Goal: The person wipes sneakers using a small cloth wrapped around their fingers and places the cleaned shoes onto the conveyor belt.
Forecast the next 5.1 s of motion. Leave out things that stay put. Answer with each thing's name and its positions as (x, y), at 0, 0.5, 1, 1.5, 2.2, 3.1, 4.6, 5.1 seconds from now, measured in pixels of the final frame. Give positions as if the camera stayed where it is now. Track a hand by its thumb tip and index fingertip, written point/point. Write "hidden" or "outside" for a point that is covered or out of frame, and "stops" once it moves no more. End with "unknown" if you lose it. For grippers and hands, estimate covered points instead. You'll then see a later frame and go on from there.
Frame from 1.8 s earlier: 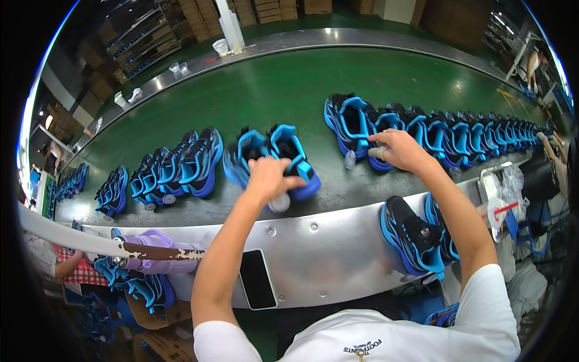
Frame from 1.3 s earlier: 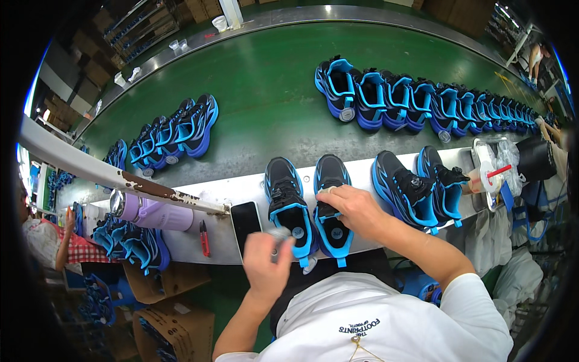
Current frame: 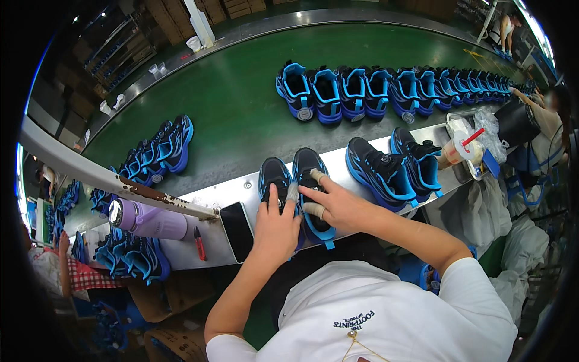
black and blue sneaker with tag: (275, 192) (278, 193) (279, 197) (280, 193) (280, 193) (280, 193) (284, 206) (281, 207)
left hand: (297, 217)/(288, 202) (290, 206)/(283, 197) (293, 212)/(291, 203) (314, 224)/(315, 215) (322, 212)/(328, 216) (321, 212)/(329, 214) (286, 211)/(278, 190) (289, 218)/(284, 203)
right hand: (308, 211)/(303, 188) (321, 199)/(307, 189) (315, 207)/(310, 193) (319, 203)/(312, 192) (324, 202)/(310, 194) (321, 206)/(312, 195) (271, 180)/(264, 165) (271, 179)/(263, 164)

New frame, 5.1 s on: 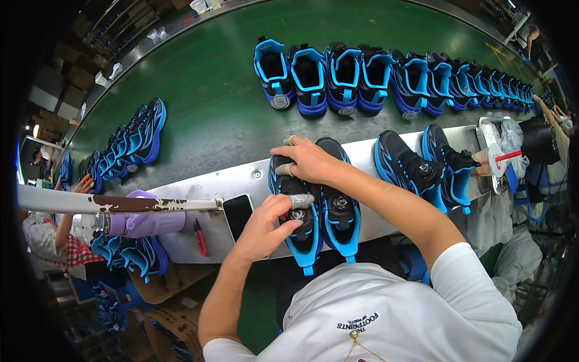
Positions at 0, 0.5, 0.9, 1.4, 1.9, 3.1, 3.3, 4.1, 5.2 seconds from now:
black and blue sneaker with tag: (295, 210) (296, 209) (295, 208) (296, 209) (295, 207) (297, 199) (291, 201) (274, 166) (189, 127)
black and blue sneaker: (338, 199) (338, 199) (338, 199) (338, 199) (338, 199) (338, 199) (334, 194) (320, 184) (226, 116)
black and blue sneaker with tag: (273, 72) (273, 72) (273, 72) (273, 72) (273, 72) (273, 72) (273, 72) (250, 59) (306, 203)
black and blue sneaker: (308, 79) (308, 79) (308, 79) (308, 79) (308, 79) (308, 79) (308, 79) (283, 62) (350, 206)
black and blue sneaker: (374, 79) (374, 79) (374, 79) (374, 79) (374, 79) (374, 79) (352, 68) (353, 80) (353, 80)
left hand: (305, 227)/(299, 208) (301, 228)/(308, 206) (306, 222)/(286, 213) (306, 217)/(298, 203) (304, 218)/(288, 208) (335, 268)/(333, 247) (345, 258)/(340, 239) (305, 230)/(301, 209) (290, 194)/(285, 176)
right hand: (282, 171)/(274, 151) (281, 170)/(273, 152) (283, 170)/(275, 152) (283, 167)/(275, 151) (283, 168)/(274, 151) (299, 115)/(309, 94) (299, 114)/(312, 97) (245, 98)/(253, 90) (338, 208)/(323, 184)

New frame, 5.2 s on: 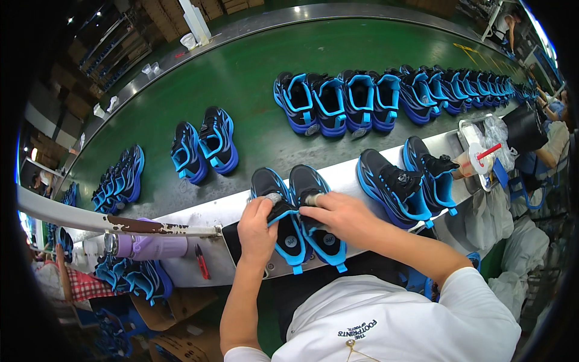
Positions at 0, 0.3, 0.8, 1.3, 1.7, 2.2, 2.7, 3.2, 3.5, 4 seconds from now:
black and blue sneaker with tag: (279, 215) (278, 215) (273, 215) (276, 220) (282, 235) (279, 228) (279, 212) (284, 215) (288, 212) (290, 208)
left hand: (277, 216)/(270, 200) (274, 222)/(276, 206) (279, 229)/(284, 219) (278, 227)/(280, 220) (276, 220)/(278, 208) (286, 224)/(276, 215) (292, 217)/(281, 211) (290, 224)/(279, 216) (287, 224)/(281, 215) (287, 218)/(278, 210)
right hand: (322, 225)/(304, 204) (320, 215)/(308, 199) (327, 234)/(312, 222) (330, 228)/(311, 210) (324, 227)/(306, 208) (322, 224)/(307, 213) (329, 226)/(319, 215) (330, 223)/(325, 212) (332, 225)/(326, 214) (332, 232)/(324, 221)

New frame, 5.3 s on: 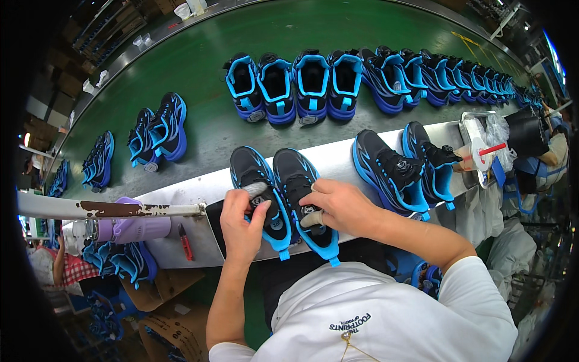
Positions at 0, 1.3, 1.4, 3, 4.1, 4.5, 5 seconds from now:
black and blue sneaker with tag: (261, 196) (261, 194) (260, 195) (261, 210) (260, 212) (265, 215) (266, 216)
left hand: (267, 204)/(256, 195) (262, 226)/(277, 223) (263, 222)/(279, 220) (318, 267)/(309, 245) (273, 251)/(287, 244) (275, 222)/(256, 220) (262, 241)/(270, 251)
right hand: (310, 224)/(304, 206) (275, 207)/(257, 196) (275, 210)/(252, 199) (313, 193)/(307, 180) (273, 226)/(264, 207) (283, 234)/(259, 208) (281, 233)/(266, 207)

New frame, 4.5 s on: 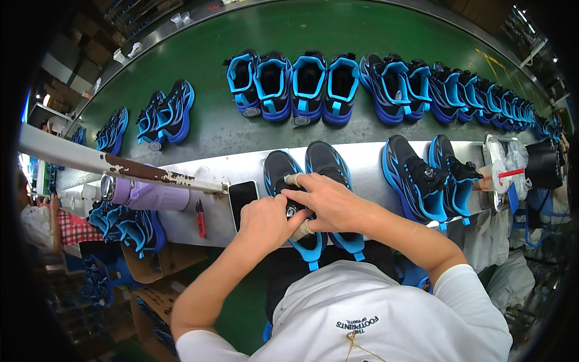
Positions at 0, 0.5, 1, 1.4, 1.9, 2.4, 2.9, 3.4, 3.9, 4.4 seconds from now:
black and blue sneaker with tag: (291, 201) (294, 202) (298, 201) (299, 199) (292, 188) (300, 164) (298, 86) stops
black and blue sneaker: (335, 195) (335, 195) (335, 195) (335, 195) (331, 193) (344, 179) (336, 94) stops
black and blue sneaker with tag: (243, 82) (243, 82) (243, 82) (243, 82) (243, 82) (243, 82) (238, 67) (227, 106) (319, 196) (326, 197)
black and blue sneaker: (274, 86) (274, 86) (274, 86) (274, 86) (274, 86) (274, 86) (274, 86) (269, 100) (374, 186) (376, 191)
black and blue sneaker with tag: (308, 87) (308, 87) (308, 87) (308, 87) (308, 87) (330, 79) (368, 70) stops
black and blue sneaker: (340, 89) (340, 89) (340, 89) (340, 89) (340, 89) (372, 78) (401, 80) stops
left hand: (301, 209)/(281, 205) (286, 225)/(291, 237) (291, 234)/(304, 240) (333, 262)/(329, 244) (334, 248)/(330, 229) (347, 226)/(333, 205) (235, 97)/(232, 85) (235, 111)/(226, 109) (342, 254)/(333, 243) (317, 215)/(326, 199)
right hand: (306, 222)/(287, 193) (306, 221)/(294, 193) (306, 223)/(292, 206) (350, 196)/(341, 175) (347, 147)/(343, 120) (339, 117)/(349, 103) (353, 86)/(349, 74) (269, 103)/(271, 96) (382, 245)/(376, 232) (379, 209)/(370, 184)

